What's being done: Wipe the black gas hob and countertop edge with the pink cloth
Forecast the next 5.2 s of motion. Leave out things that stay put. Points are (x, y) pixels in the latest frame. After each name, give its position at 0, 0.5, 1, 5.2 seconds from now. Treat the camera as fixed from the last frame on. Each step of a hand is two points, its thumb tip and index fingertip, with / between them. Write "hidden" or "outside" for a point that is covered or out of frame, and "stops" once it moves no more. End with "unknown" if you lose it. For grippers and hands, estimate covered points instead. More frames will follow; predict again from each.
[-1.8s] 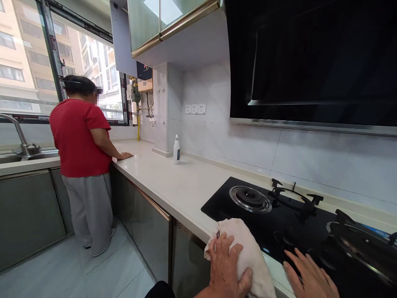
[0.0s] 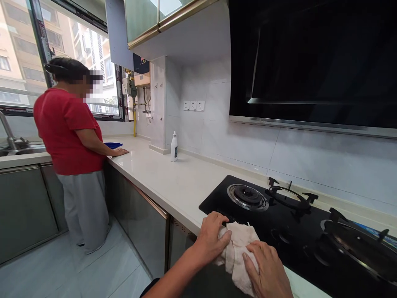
pale pink cloth: (239, 251) (261, 246) (281, 242) (261, 254)
left hand: (226, 234)/(229, 224) (234, 229)/(232, 217) stops

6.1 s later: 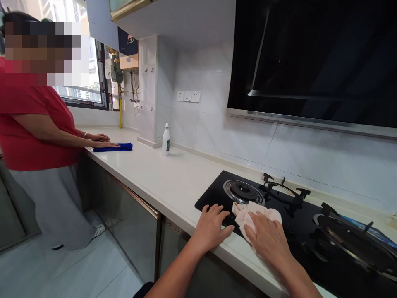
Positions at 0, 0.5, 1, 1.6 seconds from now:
pale pink cloth: (256, 220) (255, 208) (239, 211) (238, 206)
right hand: (249, 226)/(250, 214) (250, 209)/(250, 200) (242, 220)/(234, 211) (243, 212)/(238, 201)

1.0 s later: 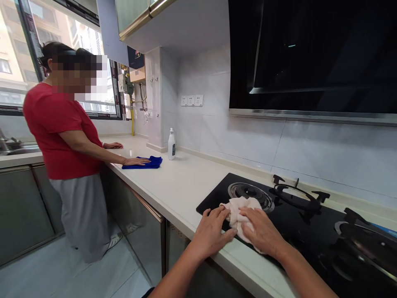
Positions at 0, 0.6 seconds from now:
right hand: (246, 226)/(239, 216) (248, 217)/(244, 205)

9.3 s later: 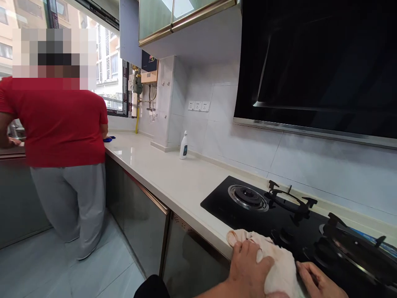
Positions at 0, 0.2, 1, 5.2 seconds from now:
pale pink cloth: (270, 261) (271, 265) (217, 236) (224, 241)
left hand: outside/(269, 259) outside/(271, 261) (216, 238)/(215, 221) (225, 242)/(223, 230)

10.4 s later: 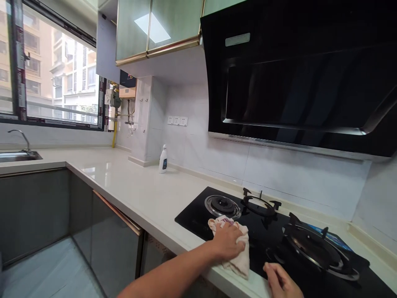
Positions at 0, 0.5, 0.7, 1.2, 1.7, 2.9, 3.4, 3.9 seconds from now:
pale pink cloth: (234, 243) (212, 236) (204, 233) (186, 226) (178, 201) hidden (179, 211) (190, 196)
left hand: (244, 247)/(245, 239) (217, 250)/(223, 235) (169, 216)/(172, 211) (158, 204)/(157, 204) (155, 201)/(156, 204) (158, 205)/(157, 205) stops

